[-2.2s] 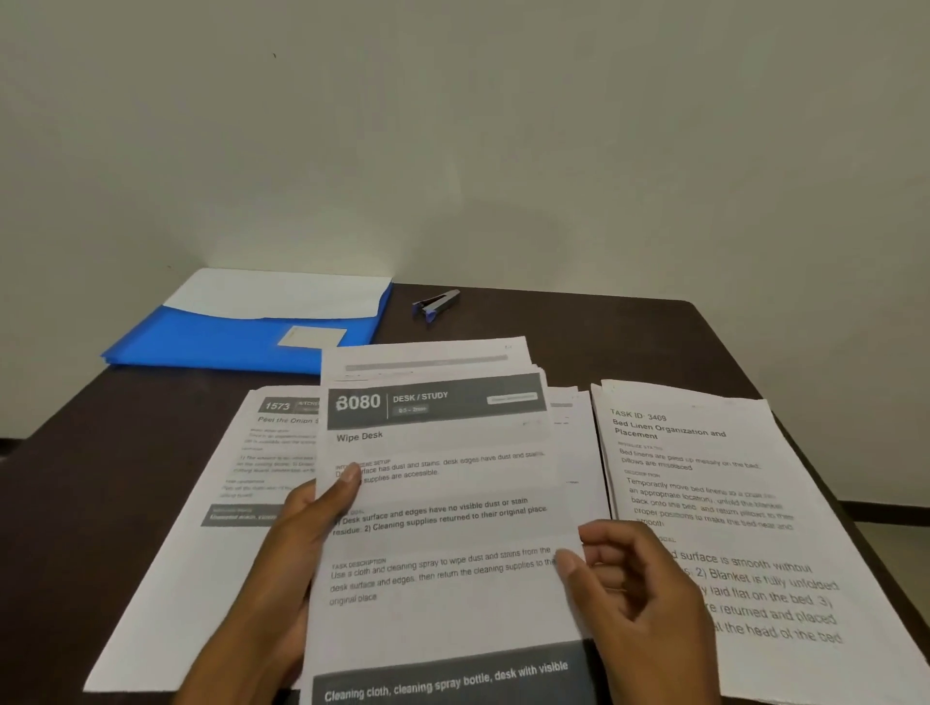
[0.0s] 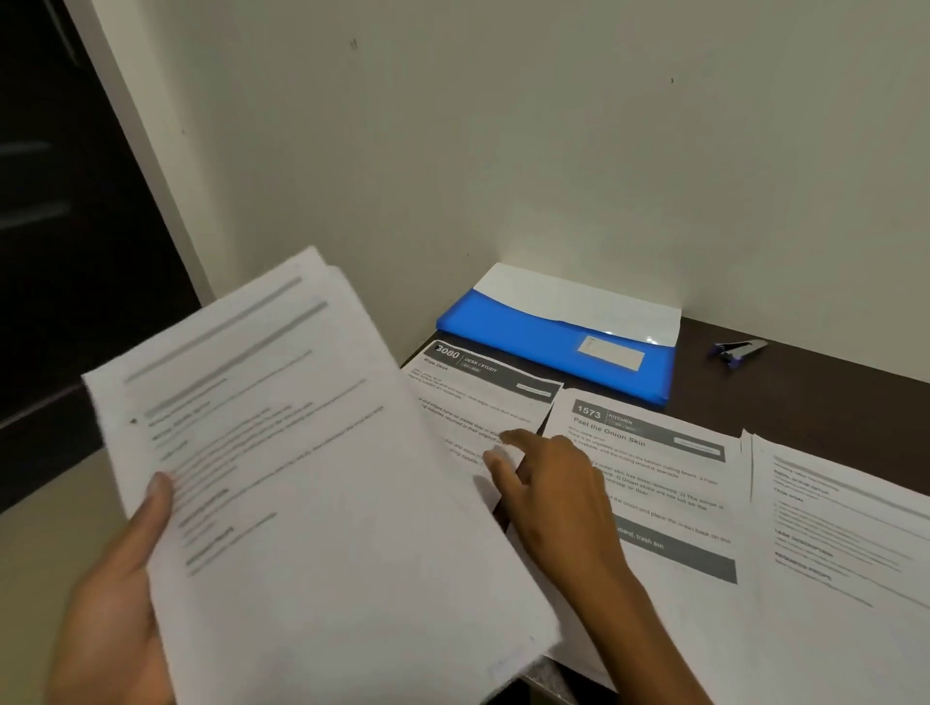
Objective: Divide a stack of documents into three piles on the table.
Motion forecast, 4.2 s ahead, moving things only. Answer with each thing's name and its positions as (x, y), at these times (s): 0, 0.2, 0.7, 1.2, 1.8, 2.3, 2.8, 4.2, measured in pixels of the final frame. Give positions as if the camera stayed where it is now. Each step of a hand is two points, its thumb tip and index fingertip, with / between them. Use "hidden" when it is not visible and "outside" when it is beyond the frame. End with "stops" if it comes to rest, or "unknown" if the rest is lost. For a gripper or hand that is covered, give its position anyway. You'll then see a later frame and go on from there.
stack of printed documents: hidden (498, 516) (671, 565) (736, 549) (604, 528) (533, 416) (529, 415) (641, 488)
plain sheet with thin grey header: hidden (508, 523) (705, 589) (794, 580) (815, 555) outside (909, 630) outside
laundry instruction sheet: hidden hidden hidden hidden (594, 518) (546, 426) (540, 425) (788, 515)

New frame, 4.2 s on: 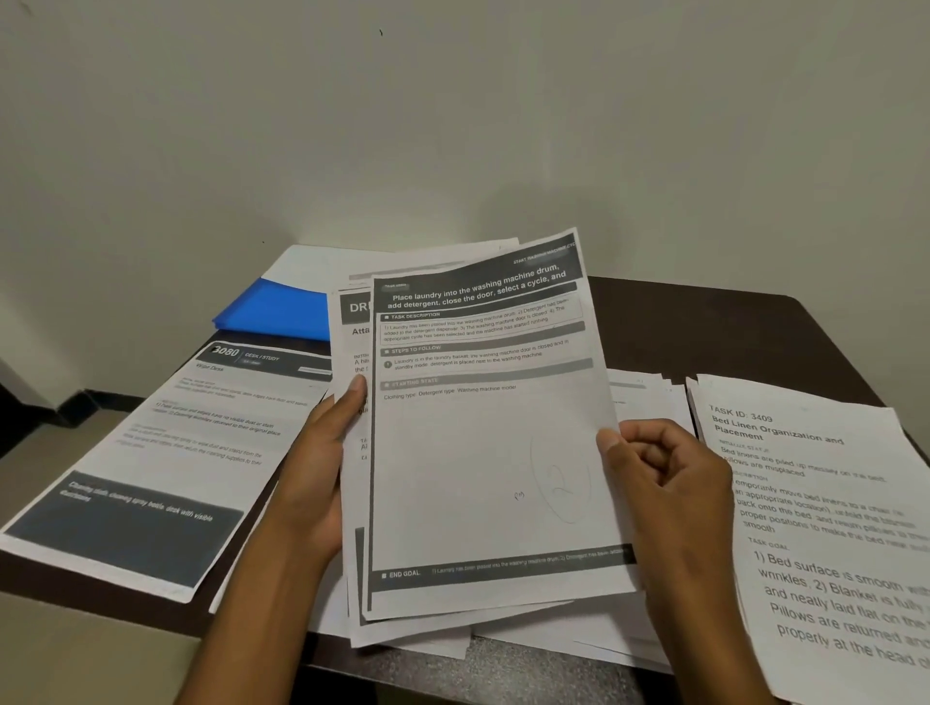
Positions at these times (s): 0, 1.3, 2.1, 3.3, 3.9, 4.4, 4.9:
stack of printed documents: (356, 443) (325, 388) (422, 414) (317, 399) (394, 454) (419, 461) (364, 433)
laundry instruction sheet: (494, 429) (410, 564) hidden hidden hidden hidden hidden
Dressing Table hair dryer sheet: (356, 436) (354, 388) (453, 441) (441, 527) hidden hidden hidden
plain egg task sheet: hidden hidden hidden (328, 413) (399, 461) (423, 468) (586, 455)
left hand: (368, 383)/(407, 365) (218, 366)/(254, 350) (339, 382)/(370, 373) (201, 385)/(236, 367) (301, 390)/(335, 374) (319, 397)/(355, 381) (287, 381)/(323, 366)
right hand: (611, 429)/(610, 439) (486, 466)/(478, 473) (537, 437)/(544, 435) (482, 457)/(488, 472) (517, 432)/(513, 438) (535, 439)/(548, 432) (681, 454)/(682, 499)

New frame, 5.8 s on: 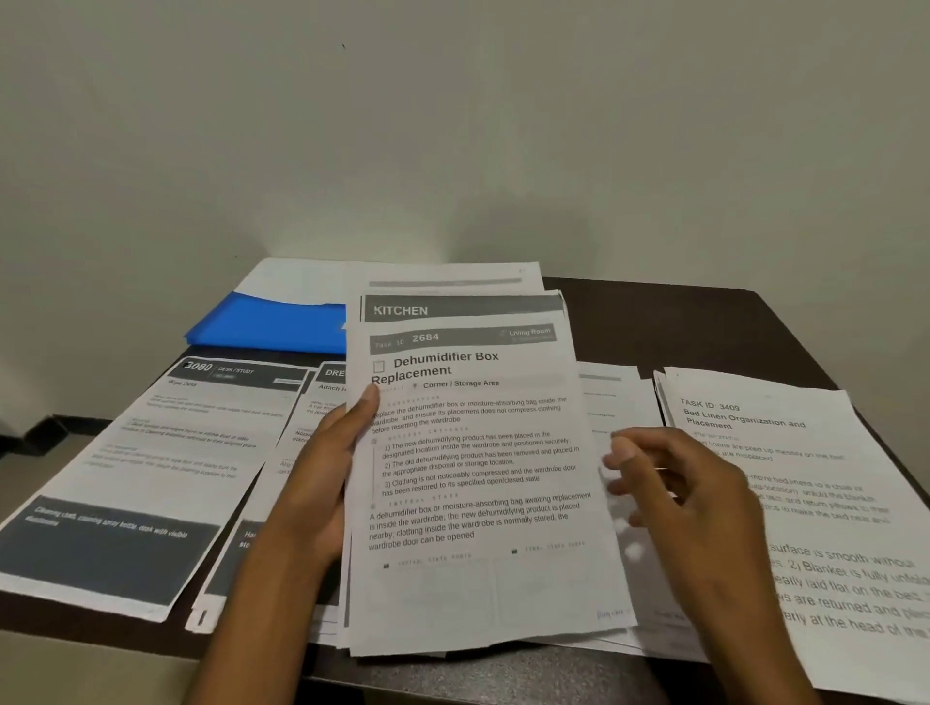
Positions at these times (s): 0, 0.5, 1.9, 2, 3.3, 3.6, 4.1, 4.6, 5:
stack of printed documents: (477, 465) (491, 468) (546, 463) (552, 464) (334, 430) (415, 454) (491, 475) (494, 480) (314, 481)
Dehumidifier Box Replacement sheet: (482, 487) (493, 490) (693, 526) (699, 527) (566, 468) (609, 437) stops
Kitchen honey lemon water sheet: (458, 305) (468, 312) (512, 480) (517, 480) (330, 435) (411, 468) (487, 494) (493, 498) (477, 463)
left hand: (381, 393)/(418, 388) (394, 398)/(430, 393) (498, 392)/(525, 397) (507, 392)/(529, 400) (205, 431)/(249, 435) (313, 397)/(356, 390) (402, 411)/(433, 409) (401, 413)/(432, 414) (285, 429)/(328, 414)
right hand: (622, 444)/(615, 443) (592, 462)/(611, 448) (872, 504)/(880, 515) (881, 503)/(888, 512) (680, 438)/(686, 440) (652, 452)/(672, 432) (599, 466)/(612, 463) (600, 469)/(613, 469) (581, 424)/(579, 456)

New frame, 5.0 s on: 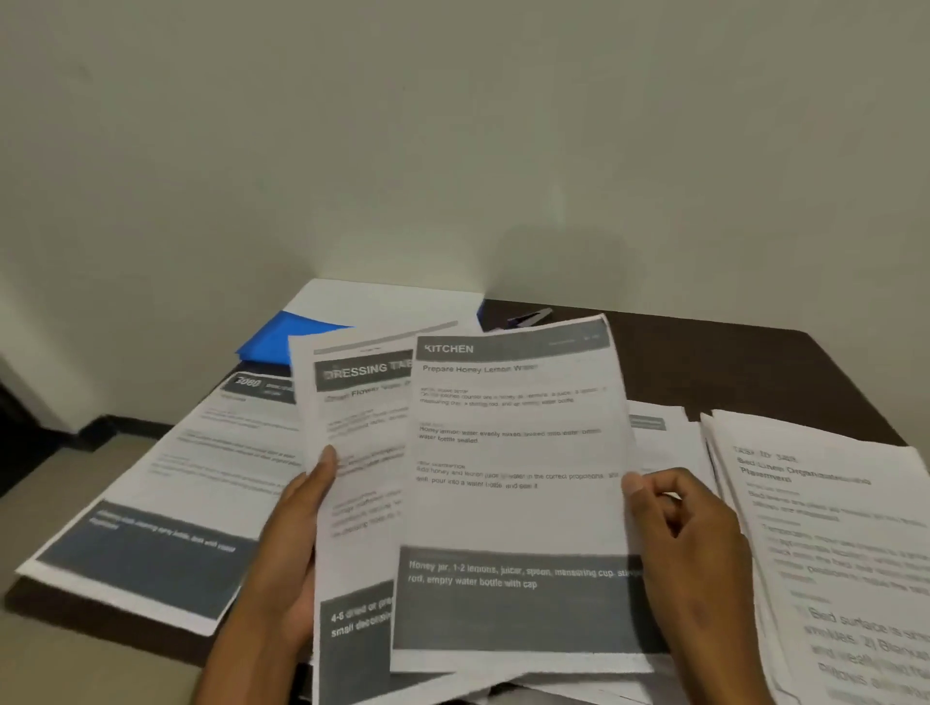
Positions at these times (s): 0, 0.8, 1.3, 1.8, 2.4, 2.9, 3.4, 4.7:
stack of printed documents: (360, 509) (172, 520) (59, 526) (254, 520) (299, 504) (68, 469) outside (331, 488)
Kitchen honey lemon water sheet: (520, 501) (235, 428) (248, 454) (96, 514) stops
Dressing Table dried flower sheet: (363, 523) (258, 514) (193, 509) (350, 510) (365, 512) (412, 474) (337, 459) (207, 486)
right hand: (632, 472)/(630, 504) (333, 437)/(341, 421) (262, 506)/(270, 485) (380, 448)/(367, 460) (419, 484)/(426, 485) (472, 464)/(471, 467) (360, 442)/(372, 425) (425, 472)/(423, 461)

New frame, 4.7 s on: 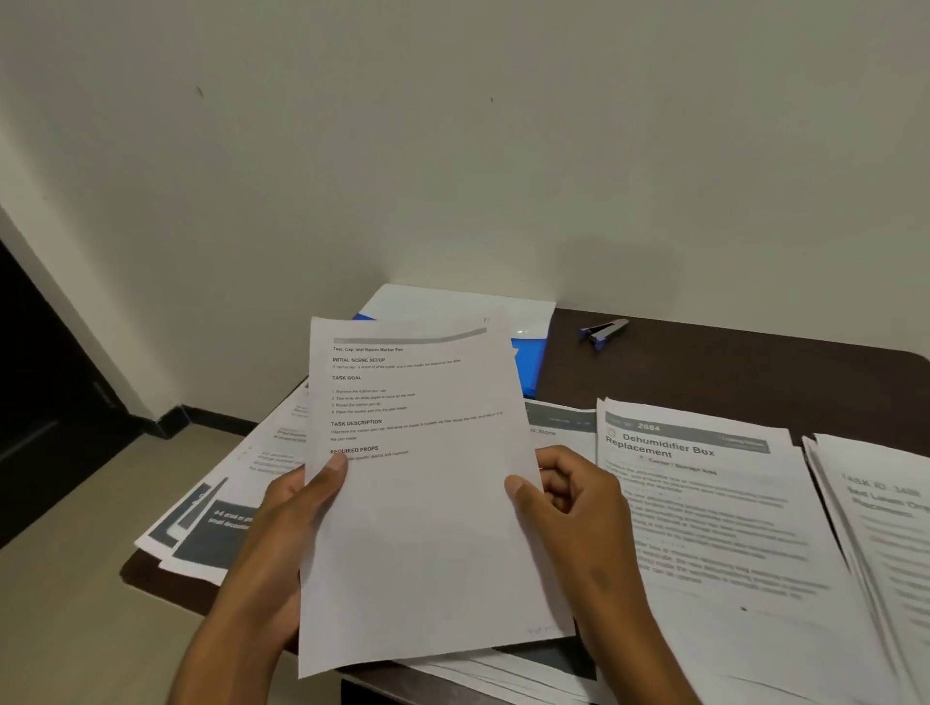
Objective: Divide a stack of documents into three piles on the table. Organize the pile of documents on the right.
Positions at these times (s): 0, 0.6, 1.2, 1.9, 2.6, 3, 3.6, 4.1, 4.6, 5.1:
stack of printed documents: (429, 487) (627, 534) (725, 551) (759, 543) stops
document pile with Bed Linen cover page: (883, 552) (883, 552) (883, 552) (883, 552) outside outside outside outside outside outside
left hand: (345, 459)/(354, 442) (515, 485)/(533, 489) (583, 489)/(599, 484) (600, 489)/(612, 488) (925, 594)/(914, 579) (919, 593)/(907, 582) outside outside outside outside
right hand: (515, 477)/(514, 467) (698, 558)/(738, 501) (816, 648)/(823, 588) (808, 654)/(812, 586) outside outside outside outside outside outside

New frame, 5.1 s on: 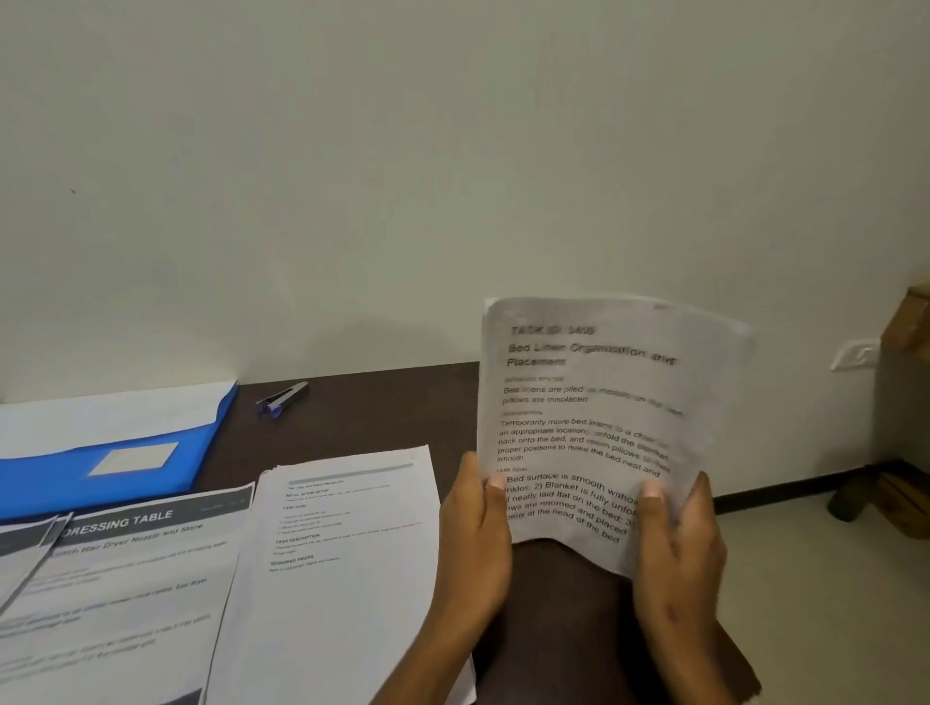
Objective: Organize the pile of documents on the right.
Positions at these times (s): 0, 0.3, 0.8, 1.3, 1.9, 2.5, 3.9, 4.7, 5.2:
document pile with Bed Linen cover page: (596, 429) (549, 407) (491, 445) (482, 458) (490, 457) (491, 450) (482, 456) (480, 450) (478, 467)
left hand: (495, 470)/(511, 463) (466, 426)/(488, 414) (428, 449)/(444, 425) (422, 459)/(434, 424) (428, 441)/(412, 381) (423, 440)/(410, 379) (420, 433)/(435, 421) (419, 432)/(434, 420) (411, 437)/(430, 435)
right hand: (651, 481)/(649, 470) (621, 435)/(612, 434) (553, 415)/(537, 415) (537, 435)/(532, 419) (542, 433)/(538, 415) (546, 425)/(538, 407) (552, 418)/(545, 399) (548, 427)/(540, 410) (536, 432)/(538, 415)

